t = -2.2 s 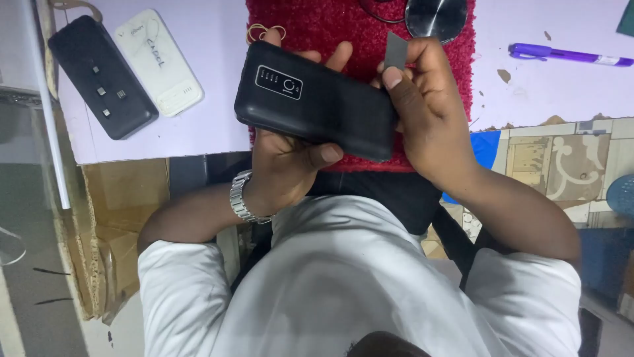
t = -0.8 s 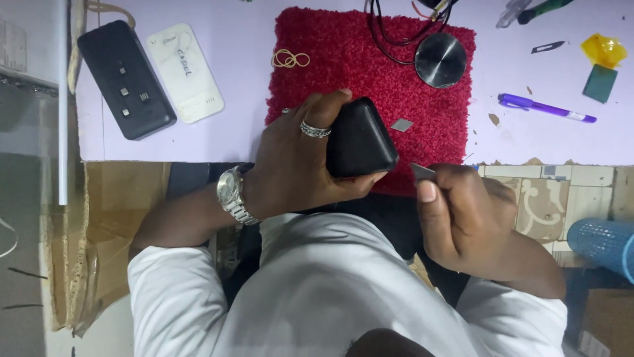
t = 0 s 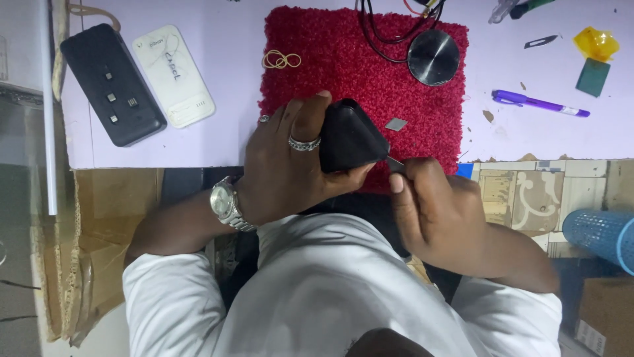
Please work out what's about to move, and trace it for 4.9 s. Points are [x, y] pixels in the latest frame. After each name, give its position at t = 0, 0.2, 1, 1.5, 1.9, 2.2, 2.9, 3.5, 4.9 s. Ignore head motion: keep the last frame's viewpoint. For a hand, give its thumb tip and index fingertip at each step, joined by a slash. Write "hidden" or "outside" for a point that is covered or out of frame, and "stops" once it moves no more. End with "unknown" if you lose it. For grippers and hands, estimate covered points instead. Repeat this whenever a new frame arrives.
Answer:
black power bank with white logo: [344, 139] [342, 133] [340, 136] [339, 132] [340, 136] [341, 141] [339, 117] stops
snap-off utility blade: [395, 165] [392, 156] [386, 162] [391, 153] [384, 162] [375, 167] [399, 111] [386, 130] [379, 135]
left hand: [371, 154]/[326, 100] [367, 152]/[321, 92] [362, 157]/[322, 95] [363, 148]/[318, 91] [360, 157]/[324, 94] [356, 165]/[327, 99] [351, 138]/[326, 83] [350, 135]/[325, 85] [354, 138]/[330, 88]
right hand: [399, 183]/[402, 179] [400, 169]/[405, 167] [384, 164]/[406, 169] [392, 168]/[395, 175] [380, 166]/[399, 167] [380, 155]/[399, 167] [391, 126]/[399, 125] [391, 143]/[390, 143] [395, 123]/[397, 138]

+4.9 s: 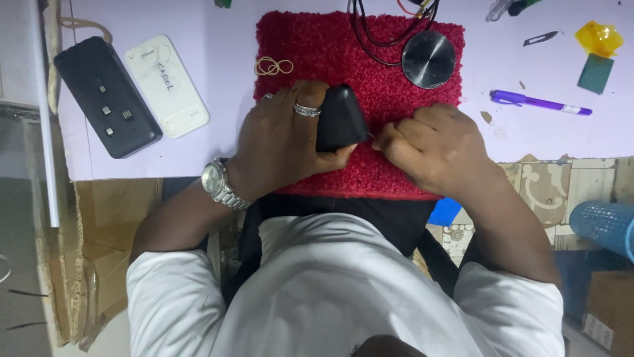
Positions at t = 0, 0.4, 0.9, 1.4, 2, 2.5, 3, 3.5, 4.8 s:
black power bank with white logo: [338, 121] [337, 123] [337, 121] [338, 120] [338, 121] [338, 119] [314, 98] [315, 88] [343, 108]
snap-off utility blade: [374, 138] [378, 137] [378, 133] [374, 137] [374, 132] [378, 128] [372, 123] [403, 113] [411, 129]
left hand: [350, 140]/[323, 91] [347, 139]/[324, 94] [348, 138]/[322, 92] [349, 136]/[321, 92] [351, 137]/[322, 92] [350, 137]/[322, 93] [309, 92]/[307, 61] [302, 94]/[291, 78] [339, 143]/[323, 81]
right hand: [391, 125]/[394, 140] [386, 146]/[378, 153] [387, 150]/[387, 146] [389, 153]/[381, 148] [384, 147]/[381, 145] [383, 135]/[375, 142] [374, 137]/[361, 130] [402, 123]/[392, 113] [423, 134]/[397, 145]

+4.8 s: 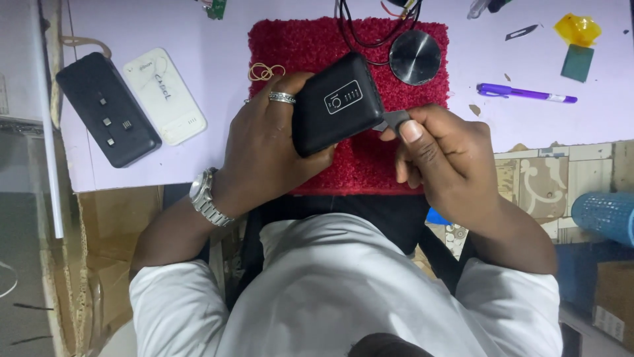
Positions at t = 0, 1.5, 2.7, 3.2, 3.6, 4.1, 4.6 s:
black power bank with white logo: [333, 107] [317, 120] [325, 117] [315, 103] [325, 123] [333, 143] [334, 144]
snap-off utility blade: [397, 122] [379, 138] [387, 136] [386, 70] [407, 71] stops
round metal disc: [415, 57] [415, 57] [415, 57] [409, 58] [426, 51] [466, 57] [420, 115]
left hand: [331, 141]/[312, 82] [326, 133]/[303, 77] [325, 157]/[313, 89] [329, 143]/[300, 78] [329, 155]/[325, 111] [352, 166]/[355, 121] [350, 162]/[343, 121]
right hand: [409, 125]/[386, 138] [386, 143]/[381, 151] [392, 133]/[377, 157] [401, 69]/[407, 38] [410, 78]/[420, 19] [438, 45]/[467, 29] [441, 93]/[447, 87]

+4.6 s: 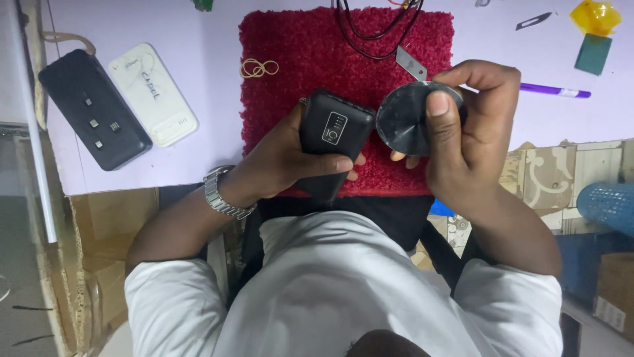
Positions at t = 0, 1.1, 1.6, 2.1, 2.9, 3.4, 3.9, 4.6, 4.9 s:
black power bank with white logo: [330, 145] [332, 154] [343, 160] [348, 170] [352, 175] [355, 175] [356, 181] stops
round metal disc: [419, 118] [404, 138] [404, 129] [393, 141] [384, 153] [388, 150] [376, 163] [387, 156] [374, 169]
left hand: [346, 165]/[339, 119] [349, 185]/[344, 137] [352, 197]/[353, 133] [356, 203]/[358, 159] [356, 210]/[355, 165] [355, 200]/[350, 169] [354, 206]/[345, 179] [351, 207]/[344, 178] [351, 209]/[343, 185]
right hand: [442, 95]/[449, 88] [394, 123]/[390, 116] [406, 129]/[405, 107] [371, 142]/[374, 126] [375, 146]/[377, 136] [372, 143]/[379, 131] [369, 159]/[376, 149] [369, 147]/[380, 137] [370, 164]/[385, 152]

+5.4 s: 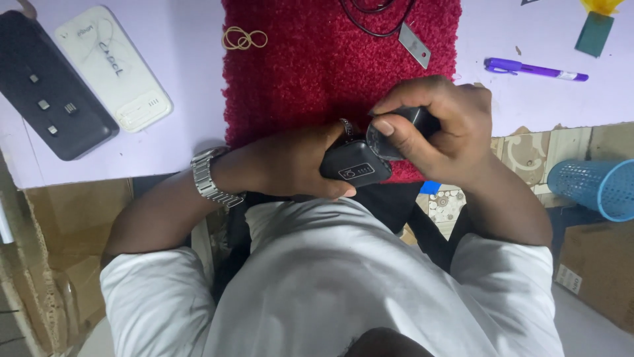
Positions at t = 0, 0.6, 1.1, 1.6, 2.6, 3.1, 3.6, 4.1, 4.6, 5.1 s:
black power bank with white logo: [353, 165] [352, 164] [351, 160] [346, 163] [315, 125] [287, 102] [316, 104] [280, 90] [295, 136] [312, 142]
round metal disc: [402, 132] [403, 145] [401, 130] [408, 145] [393, 150] [397, 115] [424, 131] [401, 166] [386, 191] [386, 222]
left hand: [350, 194]/[345, 156] [350, 192]/[346, 155] [350, 189]/[347, 149] [356, 190]/[363, 141] [318, 106]/[322, 97] [303, 84]/[305, 86] [322, 90]/[347, 114] [254, 57]/[248, 7] [269, 112]/[294, 76] [323, 123]/[253, 73]
right hand: [379, 120]/[383, 110] [375, 141]/[377, 130] [377, 113]/[378, 109] [390, 130]/[392, 121] [409, 140]/[403, 154] [429, 167]/[381, 97] [402, 133]/[399, 85] [359, 175]/[348, 178] [394, 173]/[385, 154] [391, 194]/[399, 212]

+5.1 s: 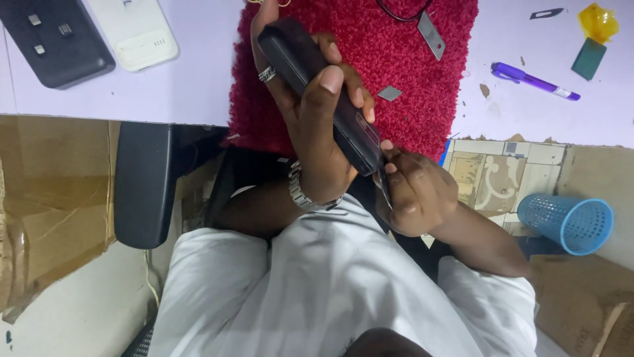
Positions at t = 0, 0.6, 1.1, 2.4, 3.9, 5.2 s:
snap-off utility blade: [431, 35] [431, 35] [431, 35] [431, 35] [431, 35] [430, 22]
round metal disc: [384, 188] [390, 183] [400, 174] [398, 147] [398, 141] [410, 128]
left hand: [337, 74]/[272, 14] [330, 80]/[258, 27] [337, 74]/[255, 25] [337, 67]/[269, 37] [389, 150]/[368, 99] [359, 94]/[367, 97]
right hand: [392, 164]/[400, 175] [379, 172]/[390, 167] [385, 162]/[393, 157] [395, 146]/[403, 145] [391, 134]/[396, 126] [434, 27]/[447, 27]

